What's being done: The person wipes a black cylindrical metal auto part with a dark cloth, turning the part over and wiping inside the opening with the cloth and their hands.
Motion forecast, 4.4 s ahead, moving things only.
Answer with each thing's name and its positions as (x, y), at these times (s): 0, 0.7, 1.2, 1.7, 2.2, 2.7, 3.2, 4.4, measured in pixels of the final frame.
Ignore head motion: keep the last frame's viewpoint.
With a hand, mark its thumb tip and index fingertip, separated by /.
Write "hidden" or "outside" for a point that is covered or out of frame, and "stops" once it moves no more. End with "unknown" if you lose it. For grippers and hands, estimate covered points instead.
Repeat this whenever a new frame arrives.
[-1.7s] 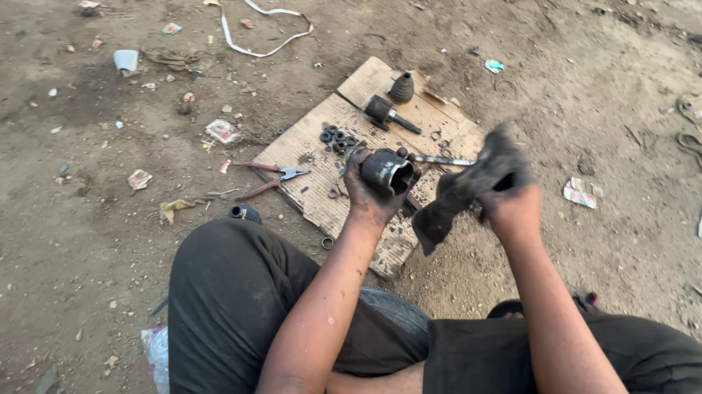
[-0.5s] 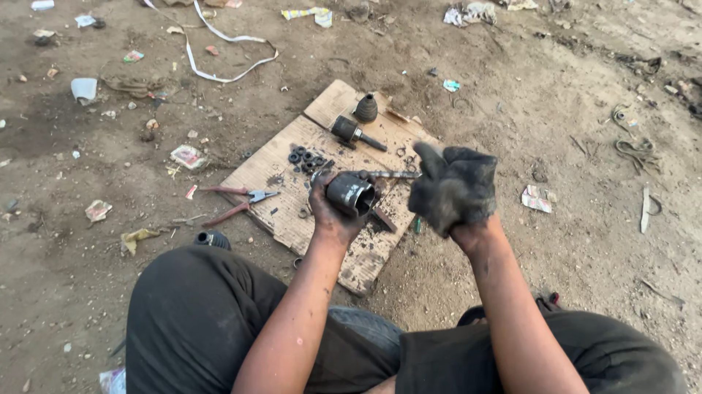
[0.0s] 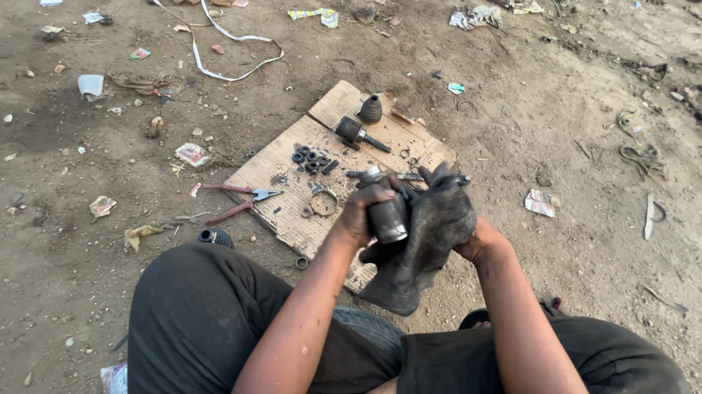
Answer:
black cylindrical metal joint housing: (384, 208) (361, 189) (392, 195) (369, 198) (382, 195) (376, 197) (363, 185) (348, 185)
dark greasy cloth: (426, 239) (405, 232) (425, 230) (390, 242) (421, 228) (388, 279) (446, 233) (423, 258)
left hand: (387, 193)/(397, 182) (348, 163)/(355, 167) (396, 178)/(399, 177) (362, 178)/(373, 171) (375, 176)/(380, 175) (362, 175)/(374, 172) (339, 157)/(364, 159) (339, 161)/(347, 161)
right hand: (440, 202)/(430, 187) (392, 243)/(389, 239) (404, 211)/(418, 196) (383, 267)/(383, 249) (405, 216)/(404, 199) (393, 257)/(384, 243) (456, 228)/(441, 194) (438, 245)/(425, 229)

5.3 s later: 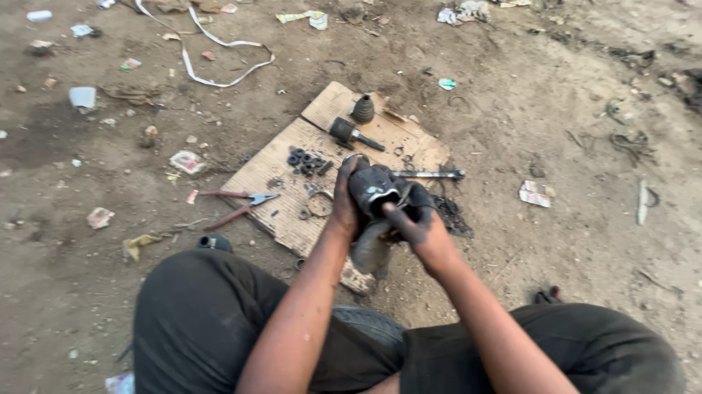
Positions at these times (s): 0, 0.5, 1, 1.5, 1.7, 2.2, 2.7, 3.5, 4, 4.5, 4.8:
black cylindrical metal joint housing: (373, 189) (377, 194) (375, 193) (371, 195) (378, 196) (374, 189) (335, 180) (355, 183) (369, 199) (343, 198) (363, 191)
dark greasy cloth: (391, 228) (416, 194) (421, 202) (405, 218) (409, 217) (400, 217) (393, 237) (383, 238) (390, 225) (397, 248) (387, 222)
left hand: (347, 154)/(384, 166) (370, 161)/(390, 176) (360, 167)/(379, 178) (367, 171)/(382, 180) (374, 175)/(377, 186) (369, 168)/(373, 172) (313, 156)/(322, 158) (334, 159)/(351, 164) (363, 181)/(373, 184) (316, 177)/(333, 175) (348, 173)/(361, 177)
right hand: (389, 211)/(396, 193) (408, 199)/(409, 187) (414, 213)/(396, 191) (395, 228)/(389, 217) (390, 229)/(386, 219) (377, 232)/(376, 233) (436, 174)/(440, 214) (382, 221)/(383, 212) (388, 240)/(383, 230) (414, 219)/(402, 209) (391, 241)/(391, 234)

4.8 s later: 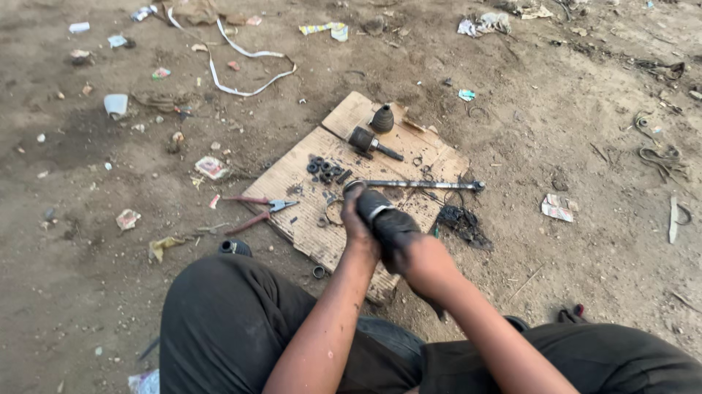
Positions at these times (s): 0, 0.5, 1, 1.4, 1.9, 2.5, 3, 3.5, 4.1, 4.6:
black cylindrical metal joint housing: (372, 205) (386, 218) (381, 212) (387, 213) (398, 212) (339, 172) (367, 199) (378, 209) (378, 208) (390, 208)
dark greasy cloth: (397, 235) (405, 277) (401, 269) (396, 267) (401, 276) (408, 251) (412, 234) (428, 217) (384, 244) (389, 248)
left hand: (357, 187)/(370, 190) (376, 199)/(383, 205) (374, 198)/(386, 206) (373, 197)/(386, 195) (386, 195)/(403, 197) (312, 149)/(330, 148) (340, 180)/(371, 183) (355, 195)/(394, 195) (361, 193)/(384, 193) (374, 186)/(405, 194)
right hand: (401, 255)/(401, 248) (403, 254)/(395, 237) (405, 254)/(392, 242) (394, 245)/(385, 225) (406, 246)/(397, 225) (451, 234)/(424, 204) (439, 221)/(425, 212) (432, 221)/(432, 199) (380, 237)/(382, 226) (404, 230)/(397, 230)

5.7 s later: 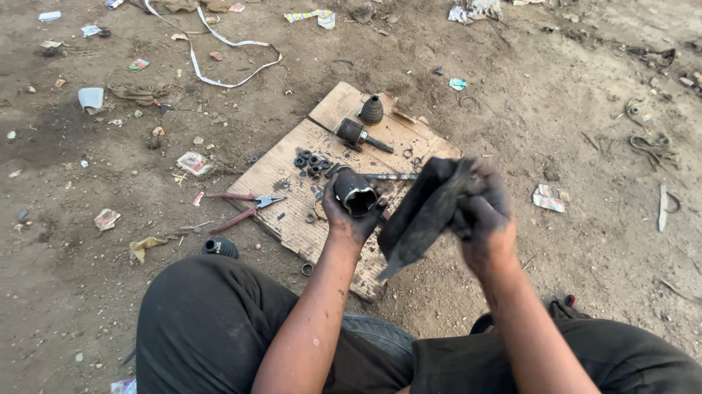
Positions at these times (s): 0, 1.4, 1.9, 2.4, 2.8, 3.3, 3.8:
black cylindrical metal joint housing: (354, 193) (392, 203) (394, 195) (396, 184) (385, 196) (387, 197) (394, 197)
dark greasy cloth: (428, 213) (399, 231) (381, 244) (373, 235) (403, 222) (378, 252) (430, 222)
left hand: (334, 171)/(361, 174) (383, 182)/(395, 191) (386, 175)/(401, 182) (383, 171)/(401, 177) (382, 170)/(397, 174) (370, 180)/(396, 175) (382, 187)/(390, 176)
right hand: (464, 200)/(464, 166) (408, 251)/(407, 246) (398, 243)/(393, 246) (401, 233)/(388, 237) (394, 246)/(389, 252) (397, 241)/(394, 245) (398, 254)/(383, 258)

